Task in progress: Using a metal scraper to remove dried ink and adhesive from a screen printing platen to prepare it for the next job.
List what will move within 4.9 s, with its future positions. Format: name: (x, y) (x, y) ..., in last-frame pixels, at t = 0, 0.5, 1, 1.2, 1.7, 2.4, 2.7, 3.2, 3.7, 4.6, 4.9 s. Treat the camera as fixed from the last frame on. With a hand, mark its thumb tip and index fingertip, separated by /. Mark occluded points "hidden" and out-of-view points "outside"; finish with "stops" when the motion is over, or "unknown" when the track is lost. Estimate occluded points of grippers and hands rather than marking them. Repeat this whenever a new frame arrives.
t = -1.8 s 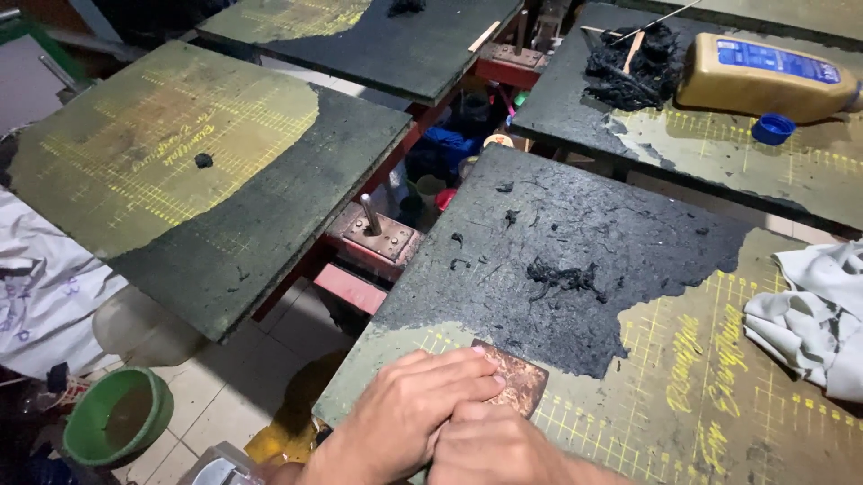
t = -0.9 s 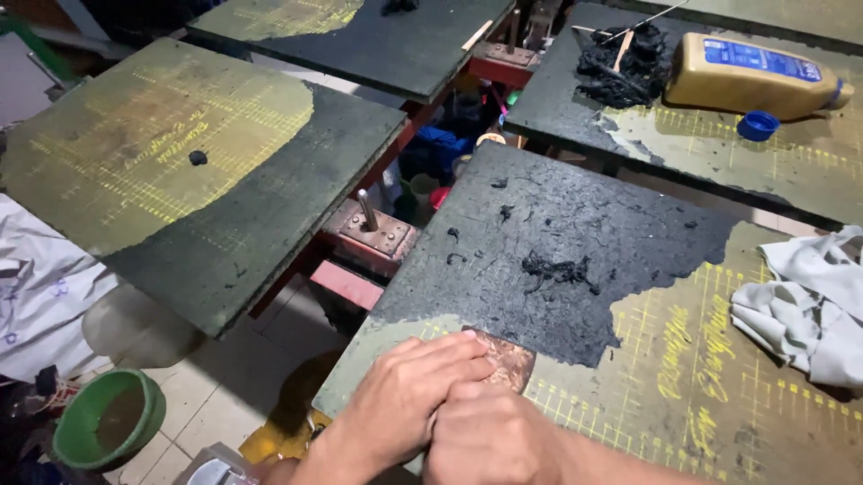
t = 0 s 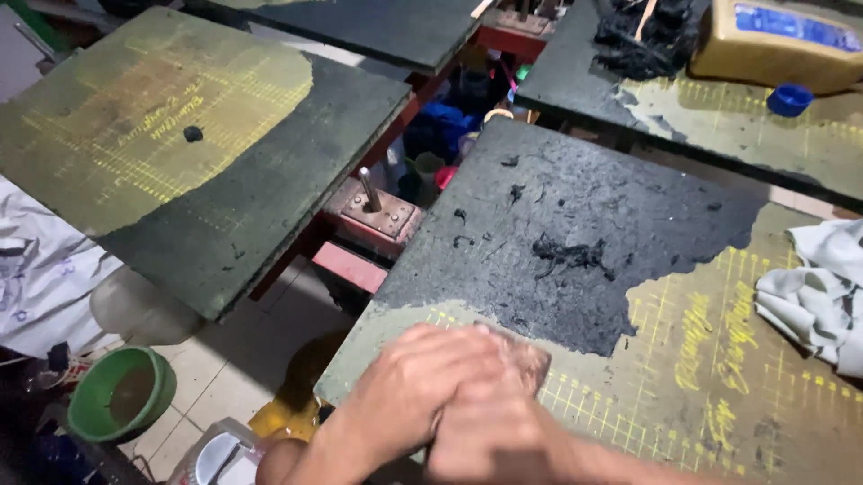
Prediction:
rusty metal scraper: (519, 372) (516, 360) (518, 403) (517, 399) (515, 364) (531, 401) (547, 387) (552, 388) (552, 395) (517, 419) (601, 344)
left hand: (483, 385)/(499, 372) (472, 372)/(499, 355) (478, 399)/(500, 383) (475, 392)/(495, 381) (482, 364)/(497, 351) (501, 402)/(514, 383) (513, 390)/(527, 378) (520, 380)/(531, 370) (517, 384)/(531, 375) (463, 434)/(484, 380) (346, 392)/(351, 361)
right hand: (439, 441)/(459, 456) (454, 418)/(417, 424) outside outside (430, 447)/(462, 462) outside outside (501, 453)/(507, 460) (491, 458)/(486, 466) outside (733, 295)/(685, 317)

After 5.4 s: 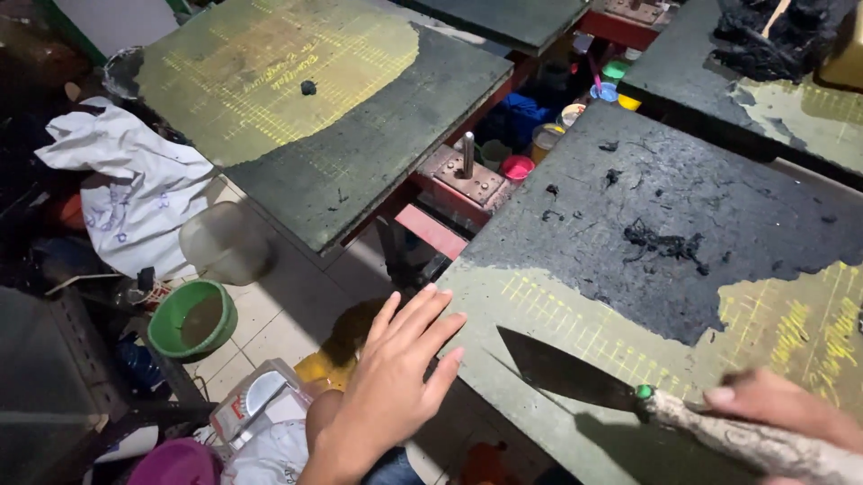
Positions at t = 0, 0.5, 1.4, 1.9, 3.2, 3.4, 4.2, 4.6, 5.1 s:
rusty metal scraper: (607, 391) (643, 391) (711, 419) (760, 419) (801, 348) (814, 347) (839, 313) (799, 411) (786, 399)
left hand: (459, 350)/(463, 320) (563, 368)/(559, 330) (662, 347)/(683, 316) (654, 369)/(675, 319) (698, 401)/(709, 298) (703, 400)/(710, 299) (698, 392)/(716, 291) (692, 375)/(715, 323) (693, 390)/(717, 325)
right hand: (723, 426)/(717, 387) (759, 472)/(735, 406) (796, 449)/(795, 419) (799, 430)/outside outside outside (862, 373)/outside (840, 467)/(806, 394) (817, 455)/(812, 378)

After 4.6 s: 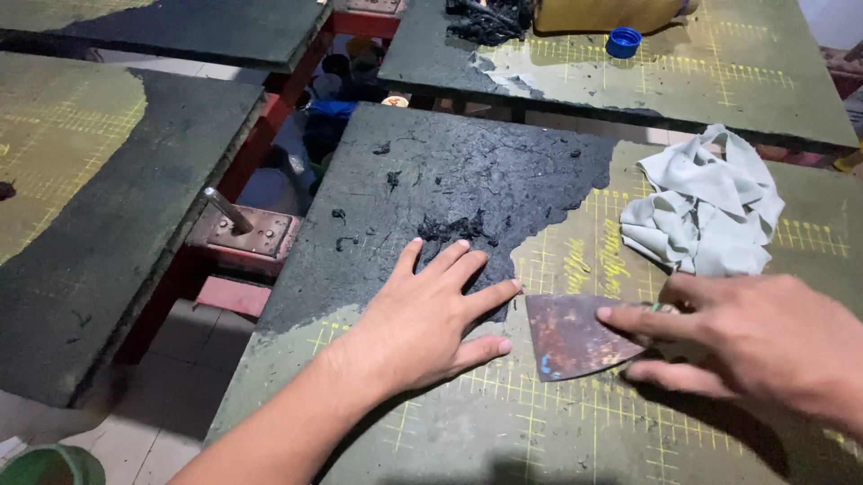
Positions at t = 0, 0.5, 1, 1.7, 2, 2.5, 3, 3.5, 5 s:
rusty metal scraper: (603, 331) (588, 328) (584, 329) (578, 323) (594, 318) (579, 320) (574, 317) (578, 320) (564, 312)
left hand: (508, 348)/(513, 287) (514, 362)/(516, 288) (522, 364)/(513, 282) (536, 377)/(513, 280) (532, 379)/(503, 274) (539, 390)/(507, 277) (544, 402)/(504, 274) (544, 408)/(508, 277) (536, 410)/(506, 275)
right hand: (640, 368)/(604, 313) (620, 369)/(600, 299) (617, 374)/(597, 304) (607, 369)/(585, 296) (623, 360)/(607, 296) (604, 365)/(601, 304) (599, 360)/(590, 293) (599, 361)/(604, 305) (586, 350)/(584, 287)

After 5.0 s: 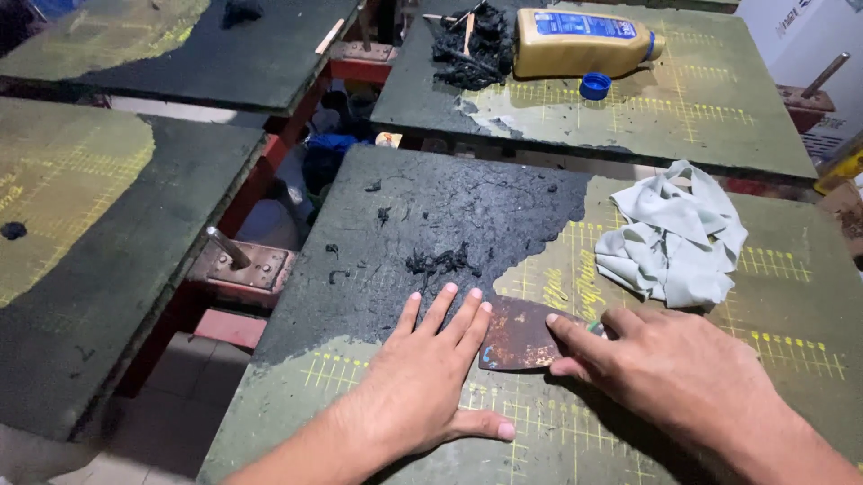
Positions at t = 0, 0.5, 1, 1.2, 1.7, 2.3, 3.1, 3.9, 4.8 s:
rusty metal scraper: (542, 338) (552, 339) (548, 341) (547, 343) (563, 348) (552, 342) (547, 342) (557, 336) (549, 343)
left hand: (517, 434)/(487, 304) (518, 425)/(484, 299) (517, 423)/(487, 301) (518, 427)/(487, 300) (519, 425)/(482, 295) (480, 338)/(488, 292) (482, 342)/(490, 300) (495, 361)/(498, 314) (477, 349)/(498, 298)
right hand: (563, 375)/(560, 314) (574, 378)/(578, 324) (585, 378)/(581, 333) (588, 376)/(580, 331) (586, 374)/(603, 339) (582, 378)/(575, 331) (595, 378)/(580, 338) (577, 370)/(578, 320) (567, 377)/(571, 333)

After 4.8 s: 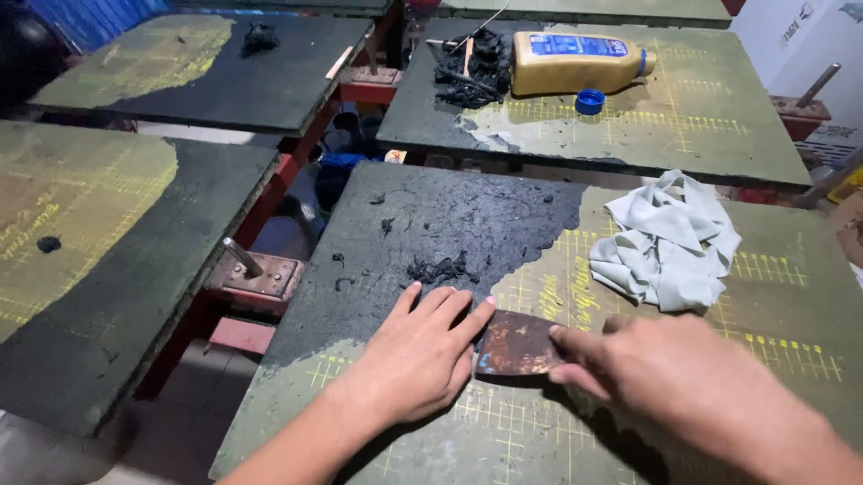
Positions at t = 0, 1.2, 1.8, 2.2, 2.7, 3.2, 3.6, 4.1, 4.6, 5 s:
rusty metal scraper: (539, 346) (544, 330) (549, 343) (551, 317) (539, 329) (544, 352) (549, 352) (545, 364) (560, 373) (580, 342)
left hand: (471, 353)/(491, 304) (483, 349)/(486, 309) (477, 342)/(498, 303) (477, 338)/(485, 307) (480, 340)/(485, 307) (466, 359)/(494, 334) (461, 363)/(487, 335) (455, 363)/(487, 333) (451, 372)/(484, 345) (449, 373)/(480, 342)
right hand: (555, 378)/(562, 337) (569, 357)/(582, 324) (573, 365)/(563, 328) (572, 342)/(577, 315) (555, 349)/(577, 329) (558, 379)/(563, 343) (575, 392)/(564, 338) (569, 398)/(559, 337) (626, 417)/(582, 346) (614, 366)/(639, 360)

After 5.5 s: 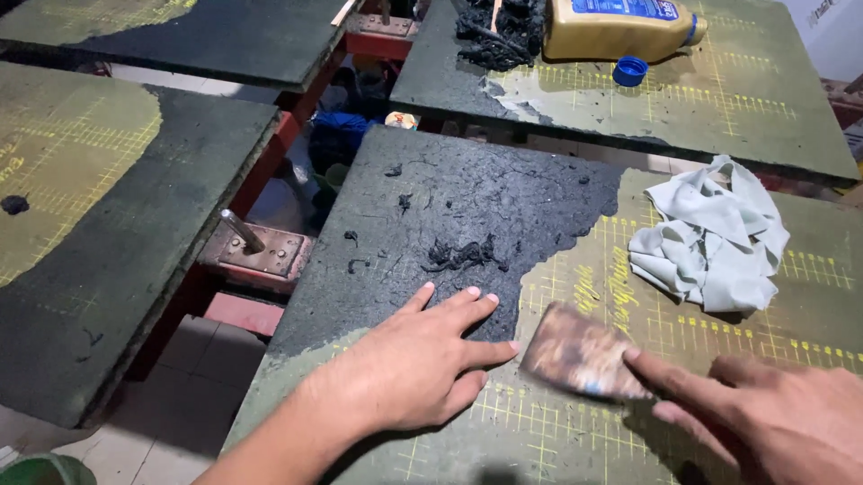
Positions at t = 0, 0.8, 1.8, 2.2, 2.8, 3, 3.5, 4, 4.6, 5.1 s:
rusty metal scraper: (603, 362) (578, 370) (576, 365) (577, 355) (627, 322) (595, 315) (581, 310) (586, 315) (581, 304) (614, 317)
left hand: (481, 376)/(516, 348) (490, 375)/(506, 342) (467, 379)/(489, 336) (493, 358)/(481, 337) (502, 315)/(521, 281) (503, 326)/(525, 294) (511, 335)/(507, 303) (506, 337)/(496, 308) (504, 318)/(513, 275) (492, 317)/(500, 275)
right hand: (654, 424)/(626, 342) (629, 421)/(619, 381) (612, 408)/(623, 386) (637, 401)/(600, 345) (672, 368)/(640, 304) (630, 334)/(620, 298) (614, 333)/(613, 296) (623, 337)/(615, 299) (609, 327)/(614, 289) (642, 338)/(631, 295)

